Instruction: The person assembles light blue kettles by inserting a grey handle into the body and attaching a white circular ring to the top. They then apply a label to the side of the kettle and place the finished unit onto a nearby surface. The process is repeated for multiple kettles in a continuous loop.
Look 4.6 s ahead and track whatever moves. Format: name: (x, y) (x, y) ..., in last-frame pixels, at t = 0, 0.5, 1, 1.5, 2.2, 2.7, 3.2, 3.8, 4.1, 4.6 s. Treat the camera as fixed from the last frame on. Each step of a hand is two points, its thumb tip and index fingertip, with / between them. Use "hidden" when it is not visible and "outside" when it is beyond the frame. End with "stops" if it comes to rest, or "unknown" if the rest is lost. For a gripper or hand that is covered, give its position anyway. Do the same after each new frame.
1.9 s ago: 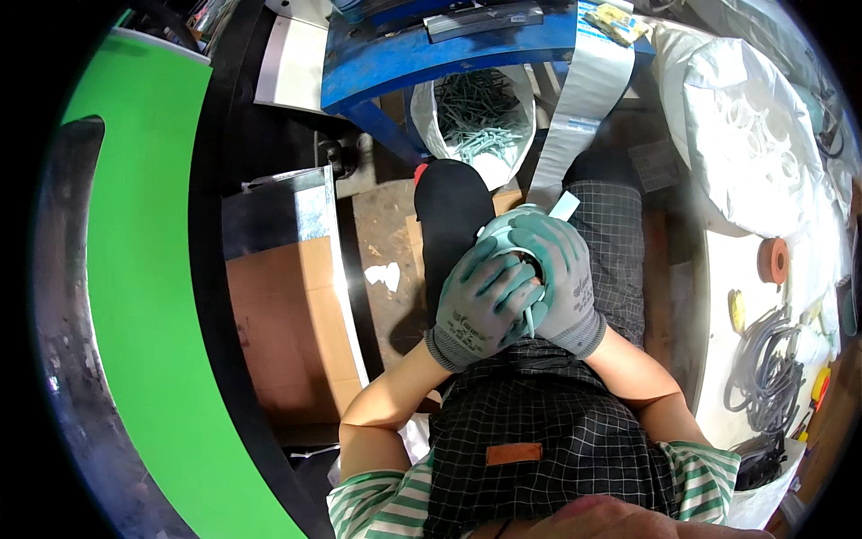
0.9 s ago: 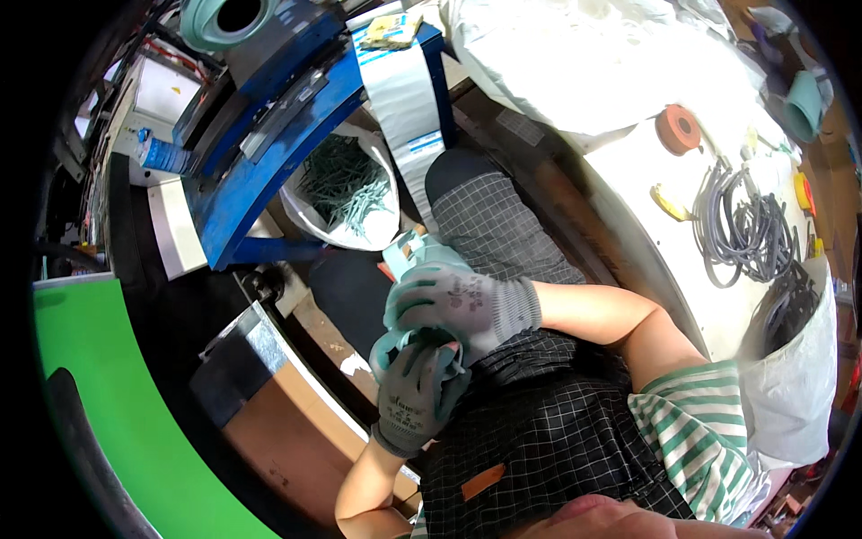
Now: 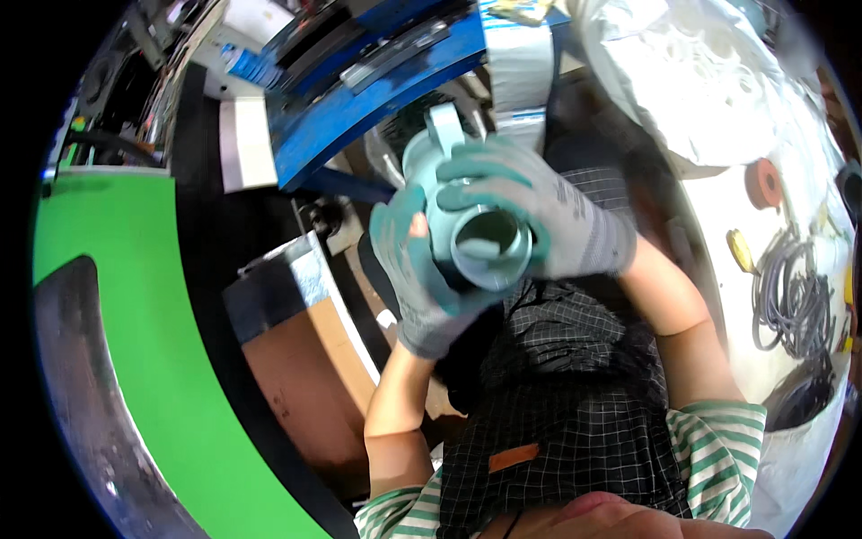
light blue kettle body: (469, 209) (521, 273) (520, 268) (496, 255) (497, 245) (507, 254) (505, 262) (505, 262) (505, 262) (515, 254)
long white label backing strip: (519, 74) (519, 74) (519, 74) (519, 74) (519, 74) (519, 74) (514, 92) (524, 75) stops
small blue and white label: hidden hidden hidden hidden hidden hidden (516, 134) (530, 134) (477, 154) (634, 325)
left hand: (520, 277)/(429, 210) (541, 313)/(506, 258) (540, 293)/(503, 241) (524, 287)/(500, 253) (481, 275)/(478, 238) (480, 277)/(485, 253) (473, 198)/(465, 167) (522, 126)/(514, 118) (480, 157)/(476, 149) (590, 325)/(587, 311)
right hand: (489, 276)/(452, 192) (671, 107)/(679, 109) (696, 69)/(703, 70) (525, 278)/(508, 258) (517, 291)/(513, 277) (537, 277)/(520, 257) (532, 125)/(527, 113) (558, 114)/(547, 108) (609, 122)/(594, 111) (620, 340)/(606, 284)

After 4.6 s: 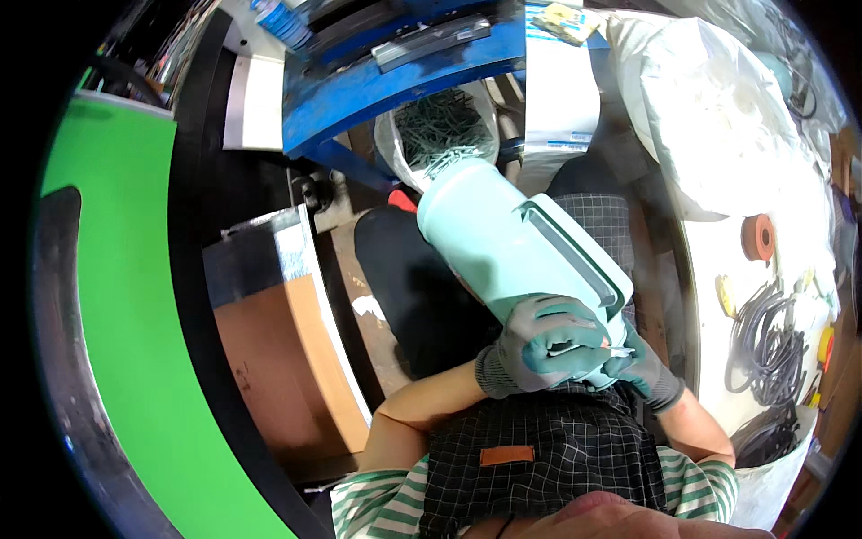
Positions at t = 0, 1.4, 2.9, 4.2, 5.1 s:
light blue kettle body: (523, 263) (598, 244) outside outside hidden
light blue kettle body: outside outside (576, 340) (577, 335) (497, 353)
left hand: (586, 345)/(587, 330) (489, 116)/(465, 77) (526, 351)/(503, 287) (546, 367)/(547, 315) (371, 185)/(384, 190)
right hand: (607, 363)/(596, 307) (656, 369)/(686, 277) (671, 217)/(697, 191) (805, 300)/(807, 314) (521, 398)/(542, 316)

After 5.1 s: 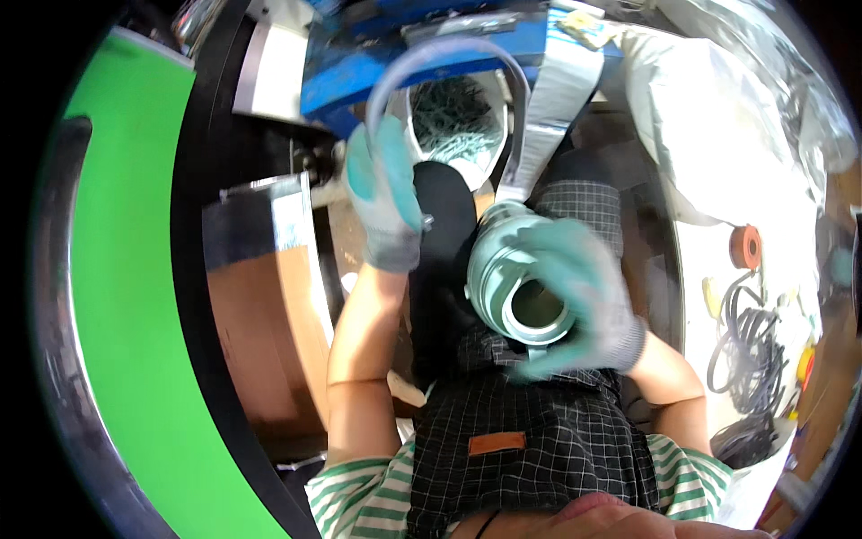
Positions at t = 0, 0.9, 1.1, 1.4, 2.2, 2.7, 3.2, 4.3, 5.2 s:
light blue kettle body: (523, 276) (537, 306) (546, 299) (522, 280) (537, 288) (516, 300) (756, 170) (795, 279) (795, 279)
light blue kettle body: hidden hidden hidden hidden (277, 314) (277, 314) (277, 314) (276, 311) (484, 282)
grey curved handle: (444, 47) (523, 153) (589, 120) (723, 360) (524, 147) (475, 208) hidden hidden hidden
left hand: (399, 138)/(409, 145) (489, 182)/(511, 200) (522, 258)/(536, 242) (583, 390)/(571, 364) (549, 392)/(545, 330) (506, 349)/(493, 292) (400, 185)/(381, 153) (266, 324)/(283, 290) (534, 311)/(533, 266)
right hand: (526, 353)/(553, 264) (570, 337)/(590, 259) (585, 325)/(595, 264) (611, 305)/(611, 252) (577, 232)/(567, 166) (572, 270)/(586, 191) (745, 267)/(737, 247) (612, 181)/(621, 136) (503, 286)/(514, 236)

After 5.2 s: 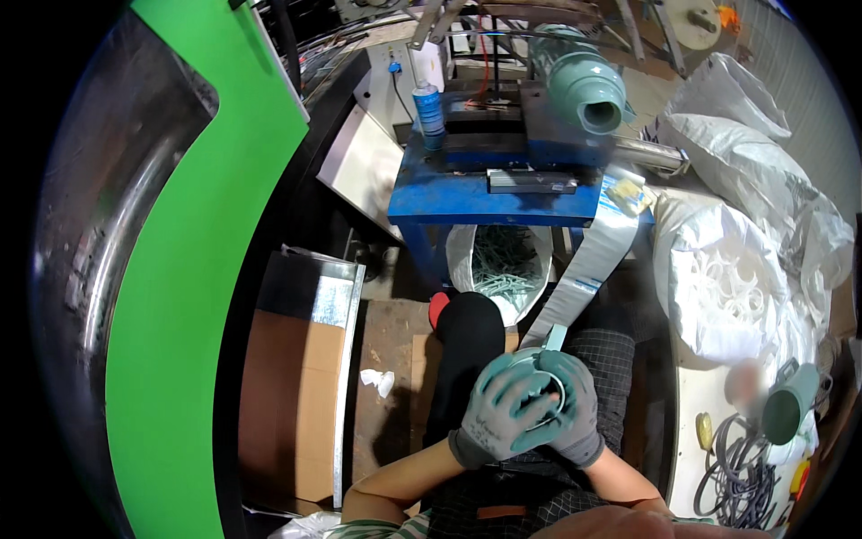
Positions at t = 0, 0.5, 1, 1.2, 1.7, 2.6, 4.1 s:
light blue kettle body: (535, 384) (522, 384) (534, 355) (530, 274) (599, 365) (616, 373) (578, 349)
white plastic ring: hidden hidden hidden hidden hidden (577, 352) (541, 365)
left hand: (550, 426)/(558, 389) (536, 433)/(535, 409) (550, 413)/(551, 378) (541, 344)/(501, 281) (564, 420)/(552, 349) (560, 392)/(558, 349) (524, 365)/(532, 349)
right hand: (529, 403)/(547, 365) (519, 410)/(529, 369) (531, 389)/(540, 341) (522, 320)/(530, 273) (593, 405)/(592, 346) (599, 350)/(601, 332) (546, 402)/(544, 383)

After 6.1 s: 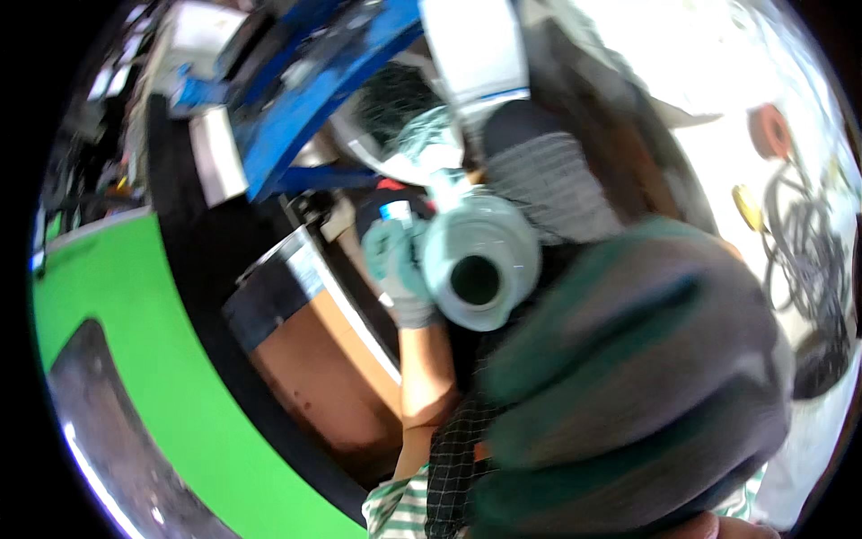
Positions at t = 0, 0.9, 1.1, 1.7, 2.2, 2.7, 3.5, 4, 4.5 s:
light blue kettle body: outside outside outside outside outside outside (364, 270) (427, 342) (461, 301)
light blue kettle body: (478, 259) (469, 252) (465, 249) (461, 228) (457, 234) (488, 204) outside outside outside
small blue and white label: (396, 213) (575, 301) (576, 309) (386, 244) (396, 247) (439, 118) hidden hidden hidden
left hand: (409, 228)/(407, 221) (573, 309)/(557, 294) (550, 314)/(542, 309) (368, 256)/(375, 247) (389, 265)/(381, 263) (365, 174)/(330, 159) (435, 323)/(410, 332) (489, 350)/(486, 355) (459, 338)/(428, 351)
right hand: (487, 382)/(456, 354) (630, 306)/(608, 250) (609, 320)/(613, 232) (578, 318)/(596, 228) (574, 315)/(579, 267) (607, 326)/(631, 195) outside unknown

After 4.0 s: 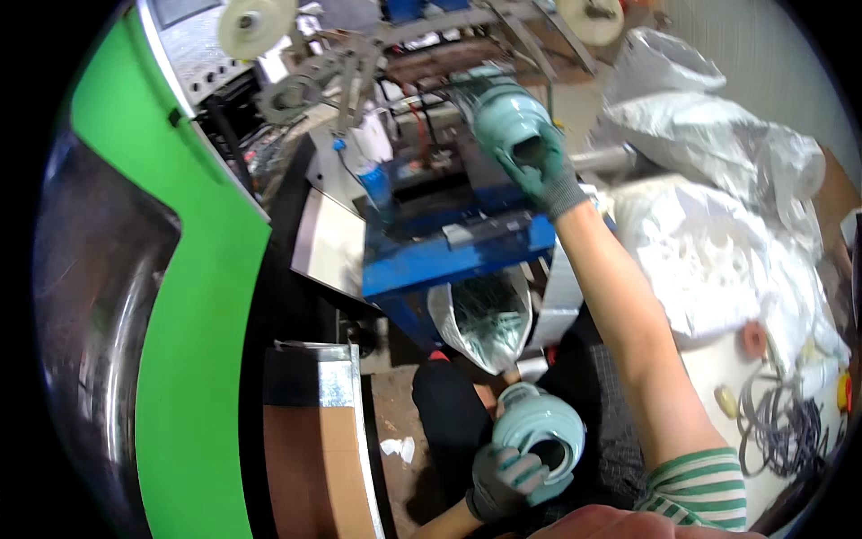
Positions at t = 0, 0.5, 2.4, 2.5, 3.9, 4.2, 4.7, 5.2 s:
light blue kettle body: (537, 434) (556, 421) (569, 429) (572, 430) (558, 457) (550, 457) (594, 445) (576, 459)
grey curved handle: hidden hidden (539, 320) (541, 321) (579, 326) (563, 329) (562, 332) (551, 359)
left hand: (544, 472)/(547, 470) (529, 457)/(510, 457) (520, 334)/(534, 351) (524, 334)/(538, 351) (495, 370)/(509, 361) (473, 361)/(495, 374) (556, 480)/(554, 441) (548, 489)/(545, 453)
right hand: (547, 111)/(521, 107) (699, 350)/(704, 340) (610, 469)/(632, 394) (611, 467)/(629, 396) (611, 401)/(634, 342) (585, 378)/(585, 337) (588, 368)/(575, 350) (594, 399)/(593, 366)

